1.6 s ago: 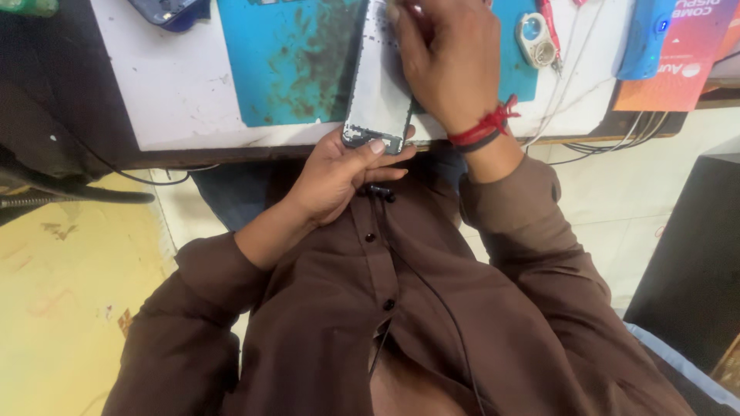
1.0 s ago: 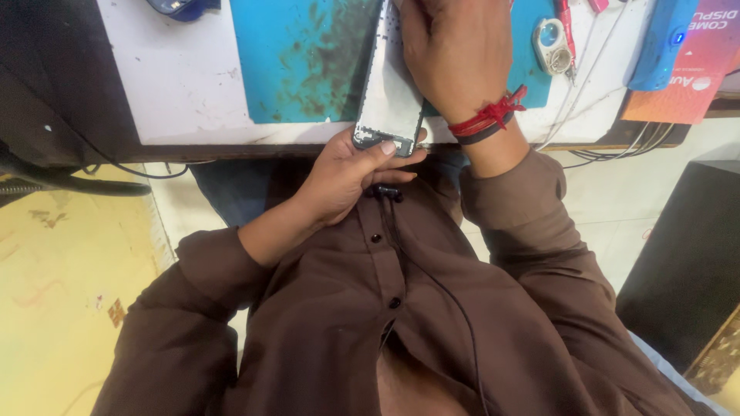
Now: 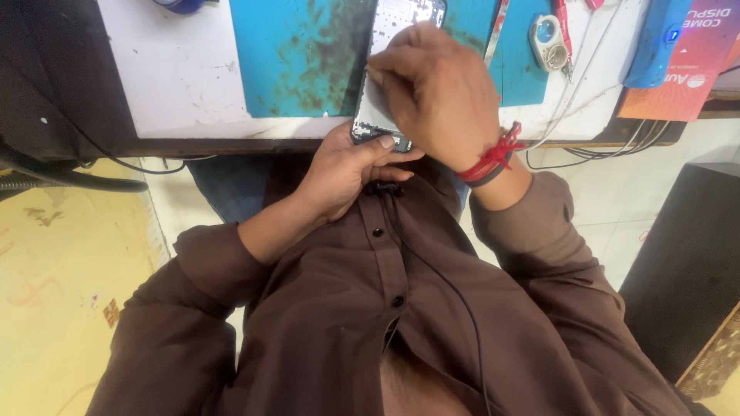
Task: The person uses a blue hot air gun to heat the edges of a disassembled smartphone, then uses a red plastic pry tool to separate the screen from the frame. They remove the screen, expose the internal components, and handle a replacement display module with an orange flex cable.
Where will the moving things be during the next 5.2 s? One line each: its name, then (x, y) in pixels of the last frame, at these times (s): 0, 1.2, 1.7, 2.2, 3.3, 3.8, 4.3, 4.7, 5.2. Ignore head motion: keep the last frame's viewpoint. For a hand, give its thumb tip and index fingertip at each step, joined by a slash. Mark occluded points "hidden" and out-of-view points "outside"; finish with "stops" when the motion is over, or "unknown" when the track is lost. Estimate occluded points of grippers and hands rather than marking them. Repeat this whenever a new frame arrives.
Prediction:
smartphone frame with silver plate: (393, 64) (387, 64) (389, 65) (385, 67) (390, 60) (389, 61) (382, 62) (379, 66) (398, 47)
red plastic pry tool: hidden hidden (507, 48) (499, 78) hidden hidden hidden hidden hidden
right hand: (378, 71)/(378, 62) outside/(413, 2) outside/(407, 3) (399, 69)/(380, 54) outside/(414, 2) unknown

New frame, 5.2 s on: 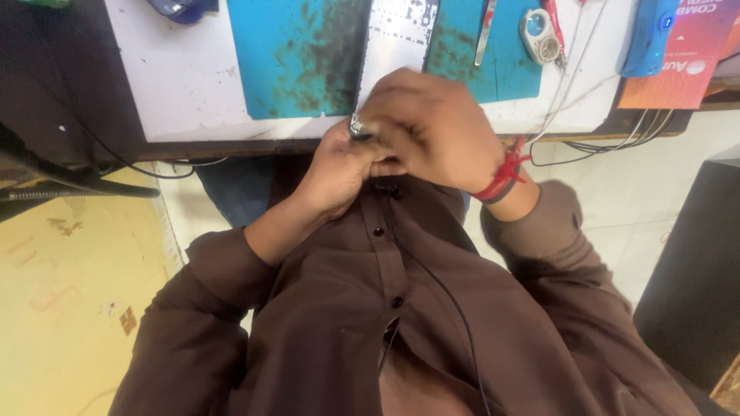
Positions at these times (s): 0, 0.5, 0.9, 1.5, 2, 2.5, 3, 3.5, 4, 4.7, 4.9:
smartphone frame with silver plate: (393, 52) (401, 57) (322, 61) (293, 48) (302, 57) (305, 53) (305, 50) (305, 48) (303, 47) (304, 49) (307, 53)
red plastic pry tool: hidden (477, 84) (449, 41) hidden hidden (473, 83) (393, 48) (467, 82) (466, 67) (478, 61) (474, 79)
left hand: (386, 139)/(397, 125) (394, 152)/(392, 87) (374, 121)/(362, 35) (343, 118)/(316, 41) (358, 141)/(329, 34) (359, 136)/(333, 37) (353, 139)/(326, 20) (352, 132)/(325, 20) (350, 133)/(326, 23) (354, 135)/(325, 22) (356, 136)/(331, 25)
right hand: (381, 123)/(374, 109) (423, 81)/(421, 66) (402, 68)/(396, 43) (389, 52)/(384, 40) (376, 55)/(370, 45) (378, 67)/(367, 57) (384, 58)/(382, 44) (378, 86)/(364, 75) (374, 91)/(364, 82) (375, 59)/(373, 52) (373, 69)/(372, 65)

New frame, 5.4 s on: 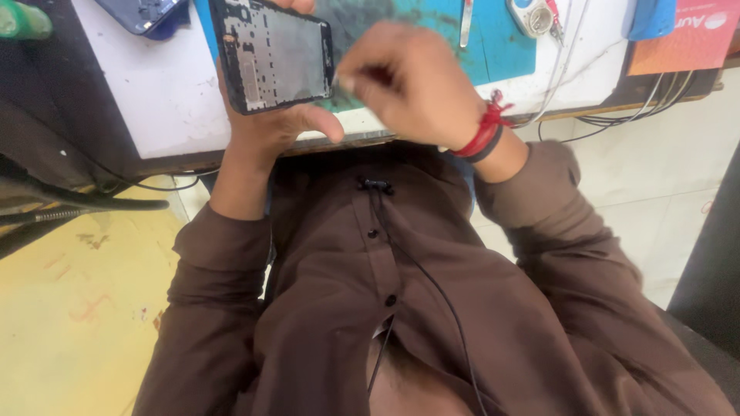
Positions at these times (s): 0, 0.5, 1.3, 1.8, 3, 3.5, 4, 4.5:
smartphone frame with silver plate: (274, 55) (380, 108) stops
red plastic pry tool: (469, 49) (482, 33) hidden hidden (480, 54) (483, 52) (484, 54) (484, 62)
left hand: (345, 135)/(293, 13) (326, 173)/(339, 66) (334, 90)/(412, 104) stops
right hand: (353, 86)/(351, 64) (426, 20)/(427, 26) (376, 38)/(367, 22) (371, 40)/(364, 31) (365, 40)/(354, 33) (376, 36)/(363, 34) (372, 41)/(361, 36) (373, 48)/(361, 43)

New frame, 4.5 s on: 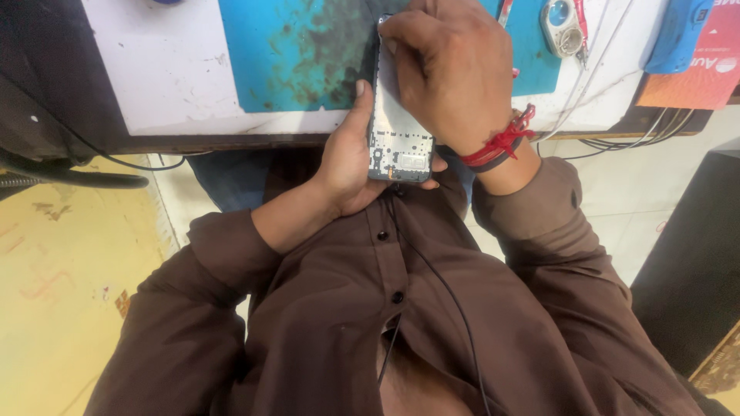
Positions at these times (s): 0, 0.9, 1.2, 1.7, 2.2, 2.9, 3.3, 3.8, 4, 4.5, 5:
smartphone frame with silver plate: (400, 106) (398, 92) (396, 91) (389, 94) (385, 83) (305, 43) (290, 44) (306, 51) (309, 64) (303, 84) (305, 84)
red plastic pry tool: (515, 73) (497, 154) (492, 162) (390, 71) (428, 199) (448, 95) (492, 68) (499, 74) (496, 85) (418, 77) (418, 75)
left hand: (358, 82)/(429, 102) (350, 82)/(421, 91) (348, 77)/(419, 83) (343, 74)/(415, 83) (332, 65)/(416, 67) (354, 97)/(307, 14) (343, 99)/(330, 62) (353, 105)/(334, 60) (357, 107)/(335, 41) (350, 111)/(310, 32) (355, 111)/(310, 36)
right hand: (403, 44)/(392, 37) (394, 160)/(370, 146) (396, 187)/(370, 175) (395, 81)/outside (410, 194)/(375, 158) (451, 110)/(444, 60) (396, 74)/(385, 64) (402, 78)/(381, 66) (398, 91)/(379, 77) (402, 71)/(398, 61) (395, 70)/(391, 61)

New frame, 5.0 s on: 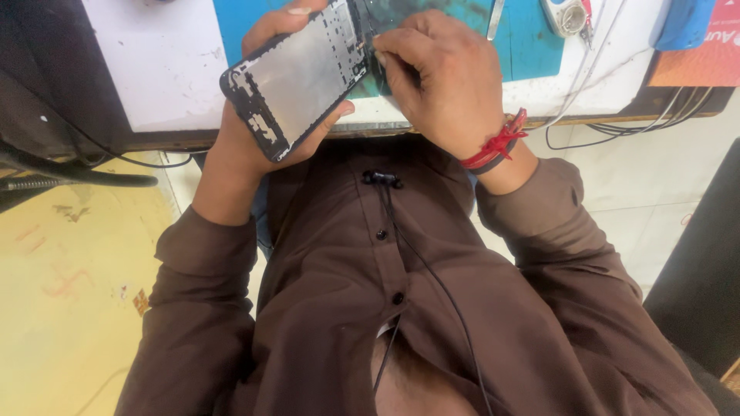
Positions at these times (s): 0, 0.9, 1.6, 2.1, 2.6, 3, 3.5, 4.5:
smartphone frame with silver plate: (296, 79) (314, 90) (308, 90) (305, 90) (318, 90) (348, 95) (367, 80) (405, 51)
red plastic pry tool: (415, 64) (415, 59) hidden hidden (423, 56) (436, 102) (415, 116) (377, 144)
left hand: (351, 105)/(297, 28) (361, 114)/(317, 45) (363, 112)/(308, 39) (361, 109)/(303, 37) (368, 116)/(310, 46) (405, 137)/(314, 80) (413, 133)/(423, 91) (349, 141)/(349, 122)
right hand: (391, 60)/(386, 50) (395, 59)/(390, 48) (391, 59)/(383, 47) (385, 53)/(379, 42) (405, 57)/(405, 40) (399, 64)/(398, 70) unknown

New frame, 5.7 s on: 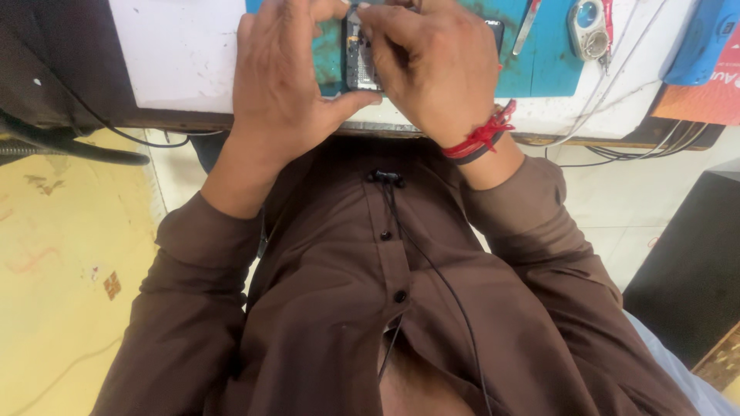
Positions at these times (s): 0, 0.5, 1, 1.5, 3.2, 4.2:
smartphone frame with silver plate: (420, 54) (420, 53) (418, 50) (421, 47) (420, 50) (361, 46)
red plastic pry tool: (399, 46) (494, 68) (493, 72) (490, 96) hidden (519, 11)
left hand: (372, 103)/(329, 13) (370, 102)/(327, 13) (366, 100)/(325, 13) (358, 96)/(329, 19) (372, 96)/outside (263, 24)/outside
right hand: (376, 35)/(368, 13) (376, 35)/(366, 14) (379, 50)/(367, 39) (371, 73)/(362, 57) (421, 75)/outside unknown

